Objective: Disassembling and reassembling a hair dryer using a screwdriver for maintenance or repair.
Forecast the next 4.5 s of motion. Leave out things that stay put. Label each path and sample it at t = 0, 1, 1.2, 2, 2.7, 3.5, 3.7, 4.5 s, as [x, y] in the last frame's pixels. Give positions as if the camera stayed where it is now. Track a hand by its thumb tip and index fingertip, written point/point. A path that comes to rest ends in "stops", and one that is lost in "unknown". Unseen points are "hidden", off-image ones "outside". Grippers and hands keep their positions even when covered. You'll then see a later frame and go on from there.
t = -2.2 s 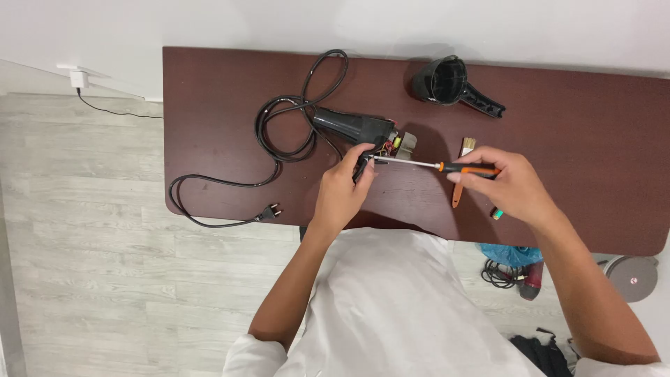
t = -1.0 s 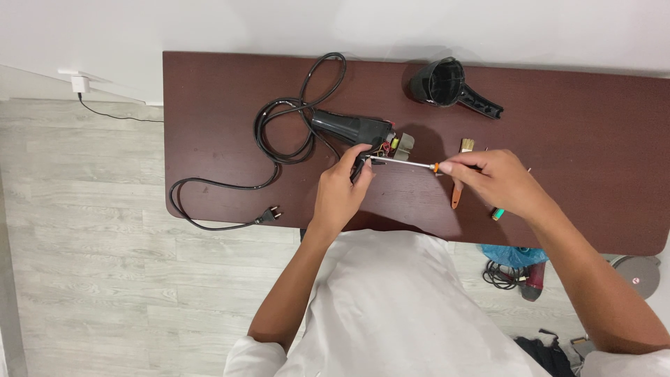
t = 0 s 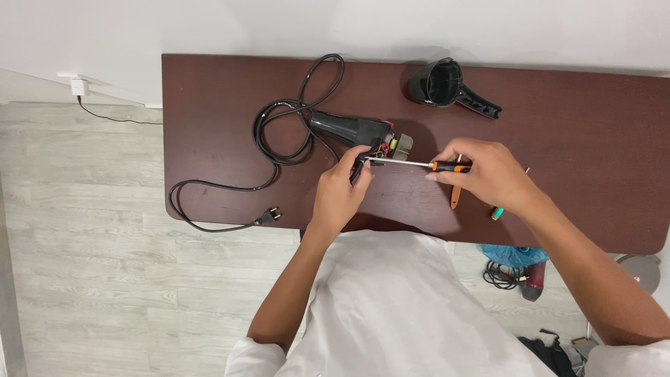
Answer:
black hair dryer body with cord: [364, 134] [362, 134] [362, 133] [362, 134] [363, 138] [360, 146] [358, 146] [351, 138]
orange and black screwdriver: [433, 165] [425, 162] [427, 163] [430, 168] [425, 188] [450, 189] [445, 197] [500, 169]
left hand: [367, 166]/[369, 148] [365, 165]/[367, 148] [364, 165]/[366, 147] [363, 165]/[366, 149] [359, 177]/[365, 161] [363, 148]/[361, 160] [366, 140]/[362, 156] [321, 125]/[363, 126]
right hand: [437, 180]/[439, 160] [432, 163]/[434, 168] [430, 186]/[430, 154] [427, 175]/[424, 169] [418, 188]/[404, 187] [431, 197]/[425, 196] [423, 204]/[417, 203] [471, 183]/[478, 169]

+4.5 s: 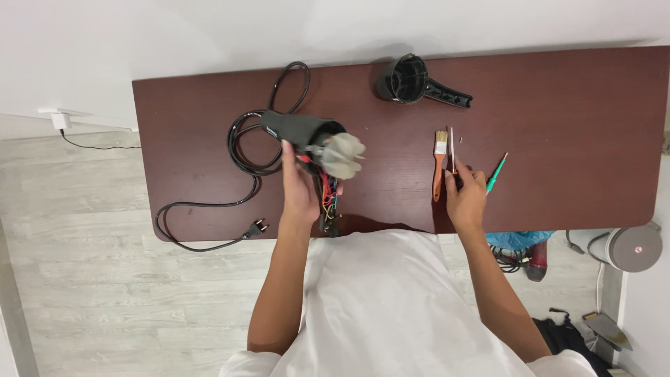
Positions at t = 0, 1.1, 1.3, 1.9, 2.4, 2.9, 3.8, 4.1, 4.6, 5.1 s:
black hair dryer body with cord: [316, 147] [286, 153] [283, 156] [280, 159] [286, 157] [282, 160] [300, 158] [308, 155] [304, 147] [307, 147]
orange and black screwdriver: [453, 165] [387, 178] stops
green tester screwdriver: [495, 175] [473, 161] [371, 197] [336, 195] [318, 182] [386, 164] [358, 159] [358, 152] [356, 154] [349, 164]
left hand: [283, 139]/[327, 134] [245, 151]/[311, 129] [237, 155]/[303, 149] [226, 165]/[296, 160] [231, 170]/[302, 161] [229, 170]/[299, 168] [254, 159]/[318, 155] [266, 153]/[309, 128] [262, 149]/[310, 125] [273, 146]/[312, 123]
right hand: [450, 175]/[455, 161] [475, 165]/[475, 152] [373, 206]/[365, 186] [342, 198]/[330, 183] [349, 202]/[332, 195] [360, 182]/[370, 165] [330, 184]/[351, 172] [340, 181]/[356, 167] [329, 182]/[344, 166] [314, 179]/[327, 166]

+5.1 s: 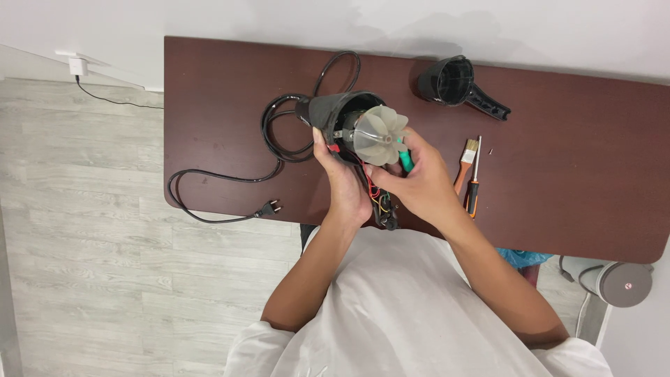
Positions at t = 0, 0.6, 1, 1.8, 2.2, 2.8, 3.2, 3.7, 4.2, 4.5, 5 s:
black hair dryer body with cord: [353, 133] [351, 126] [350, 122] [348, 124] [347, 124] [349, 130] [351, 130] [330, 132] [322, 141] stops
green tester screwdriver: [404, 157] [408, 154] [403, 157] [399, 156] [396, 156] [397, 152] [400, 153] [412, 172] [407, 180] stops
left hand: [322, 126]/[360, 110] [316, 120]/[359, 107] [312, 124]/[373, 135] [318, 125]/[371, 119] [305, 117]/[370, 133] [306, 124]/[372, 142] [304, 123]/[373, 140] [284, 134]/[350, 130] [288, 149]/[346, 135] [289, 152]/[347, 141] [296, 149]/[349, 137]
right hand: [362, 167]/[379, 156] [375, 171]/[379, 154] [374, 186]/[380, 161] [372, 181]/[383, 165] [372, 185]/[377, 164] [368, 182]/[382, 164] [371, 177]/[381, 162] [380, 196]/[391, 169] [380, 193]/[383, 177] [379, 197]/[380, 178] [376, 201]/[377, 182]

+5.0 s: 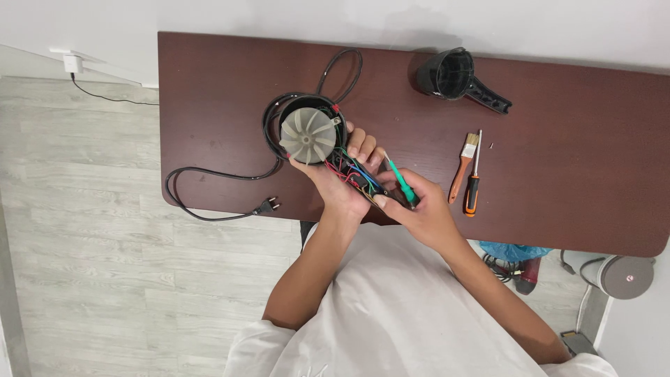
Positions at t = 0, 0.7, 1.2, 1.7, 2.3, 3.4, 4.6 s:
black hair dryer body with cord: [317, 138] [319, 142] [331, 134] [304, 142] [276, 287] [323, 156] [335, 141]
green tester screwdriver: [401, 180] [401, 178] [411, 178] [429, 201] [466, 293] [407, 190] [407, 196]
left hand: [291, 147]/[346, 134] [290, 151]/[347, 136] [300, 138]/[369, 130] [372, 203]/[362, 182] [365, 275]/[392, 291] [376, 188]/[371, 175] [377, 179]/[375, 166]
right hand: [374, 199]/[375, 180] [375, 201]/[380, 183] [380, 202]/[388, 183] [389, 206]/[402, 195] [441, 246]/[434, 255] [380, 214]/[387, 195] [390, 203]/[392, 192]

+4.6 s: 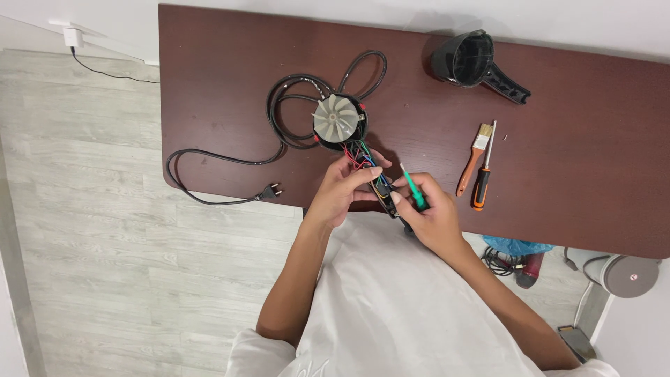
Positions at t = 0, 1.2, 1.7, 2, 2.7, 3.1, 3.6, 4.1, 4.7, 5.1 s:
black hair dryer body with cord: [341, 128] [356, 127] [357, 129] [355, 128] stops
black hair dryer rear cover: [471, 63] [471, 63] [471, 63] [471, 63] [471, 63] [471, 63] [471, 63] [471, 63] [470, 61] [456, 62]
green tester screwdriver: [414, 188] [418, 142] [391, 130] [385, 127] [383, 137] [384, 130] [393, 127] [536, 140] [528, 146] [528, 146]
left hand: [383, 170]/[382, 155] [388, 174]/[385, 158] [380, 177]/[378, 164] [382, 175]/[378, 161] [368, 169]/[376, 156] [371, 168]/[379, 152] [370, 168]/[378, 156] stops
right hand: [396, 195]/[398, 183] [387, 163]/[404, 152] [365, 161]/[385, 142] [359, 155]/[378, 141] [353, 157]/[371, 141] [360, 148]/[375, 142] [374, 139]/[380, 139] [536, 140]/[538, 127] [502, 79]/[505, 56] [469, 93]/[472, 90]

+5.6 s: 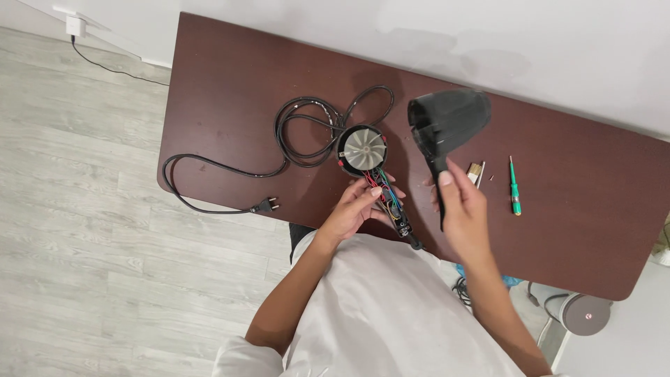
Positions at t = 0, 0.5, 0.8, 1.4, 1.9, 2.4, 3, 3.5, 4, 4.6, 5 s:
black hair dryer rear cover: [445, 124] [391, 147] [383, 145] [385, 139] [382, 144] [383, 147] [374, 158] [365, 173] [343, 169] [348, 158] [352, 159]
left hand: [381, 190]/[393, 177] [388, 185]/[382, 192] [391, 185]/[387, 189] [396, 184]/[396, 181] [385, 190]/[392, 181] [383, 187]/[398, 167] [367, 183]/[390, 171] [376, 210]/[348, 130] [360, 198]/[344, 139] [366, 185]/[347, 126] [368, 184]/[355, 126]
right hand: [446, 177]/[437, 161] [396, 192]/[411, 169] [395, 189]/[408, 165] [394, 184]/[407, 163] [391, 188]/[405, 171] [392, 189]/[406, 170] [387, 198]/[401, 176] [384, 204]/[392, 181] [373, 201]/[365, 198] [385, 182]/[372, 194] [384, 186]/[374, 195]

